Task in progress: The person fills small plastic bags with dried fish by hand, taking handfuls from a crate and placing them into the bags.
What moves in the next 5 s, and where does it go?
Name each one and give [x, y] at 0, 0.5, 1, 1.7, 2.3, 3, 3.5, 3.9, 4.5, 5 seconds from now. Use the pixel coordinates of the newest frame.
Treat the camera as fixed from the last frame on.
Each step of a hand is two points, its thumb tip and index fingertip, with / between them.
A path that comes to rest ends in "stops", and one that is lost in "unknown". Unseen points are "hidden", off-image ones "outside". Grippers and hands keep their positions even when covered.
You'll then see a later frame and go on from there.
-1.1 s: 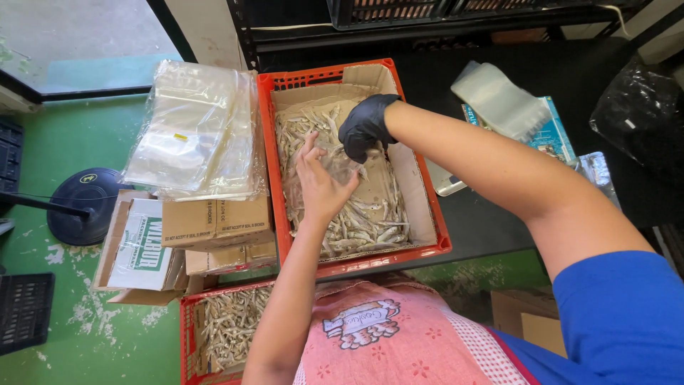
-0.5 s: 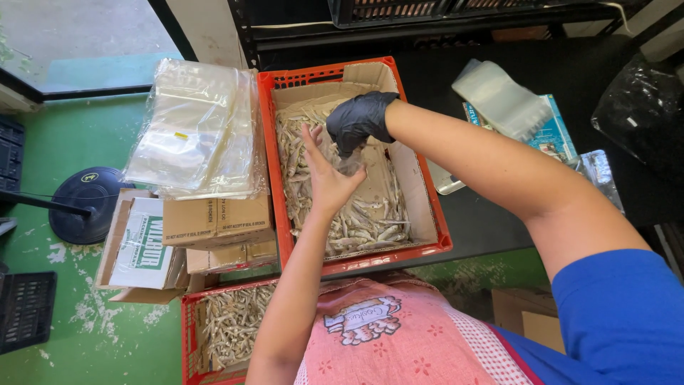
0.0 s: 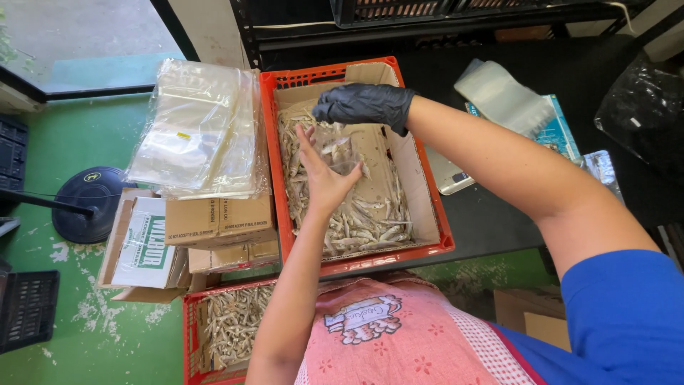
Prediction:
clear zip bag partly filled with dried fish: [338, 156] [339, 169] [335, 188] [354, 142] [336, 109] [316, 107] [304, 122] stops
left hand: [360, 166]/[295, 125] [357, 164]/[293, 122] [340, 162]/[292, 108] [286, 138]/[262, 121] [301, 139]/[283, 129] [270, 116]/[275, 103] [264, 124]/[276, 115] stops
right hand: [315, 120]/[321, 110] [335, 154]/[328, 150] [357, 163]/[355, 151] [348, 104]/[352, 106] [347, 74]/[361, 77] [342, 124]/[351, 124] [358, 156]/[361, 152] [352, 168]/[357, 160] [347, 171]/[358, 162] [322, 169]/[346, 161]

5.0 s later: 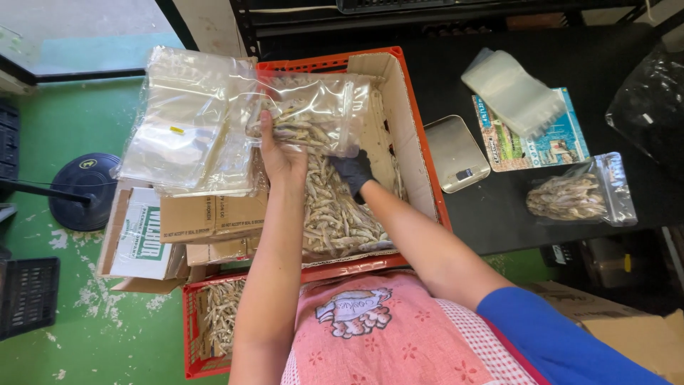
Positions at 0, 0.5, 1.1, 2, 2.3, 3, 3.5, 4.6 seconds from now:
clear zip bag partly filled with dried fish: [306, 113] [296, 118] [315, 124] [332, 134] [339, 133] [344, 127] [369, 113] [396, 123]
handful of dried fish: hidden [349, 160] [393, 153] [385, 147] [385, 147] [380, 138] [375, 111] [397, 117]
left hand: [262, 114]/[272, 107] [254, 118]/[264, 111] [276, 119]/[282, 110] [309, 125]/[305, 121] [317, 126]/[307, 124] [323, 120]/[307, 109] [337, 115]/[323, 97] [337, 113]/[340, 93]
right hand: [322, 162]/[347, 153] [337, 162]/[347, 146] [380, 155]/[373, 139] [377, 159]/[381, 134] [378, 160]/[381, 140] [387, 144]/[386, 126] [407, 129]/[409, 97] [436, 113]/[421, 94]

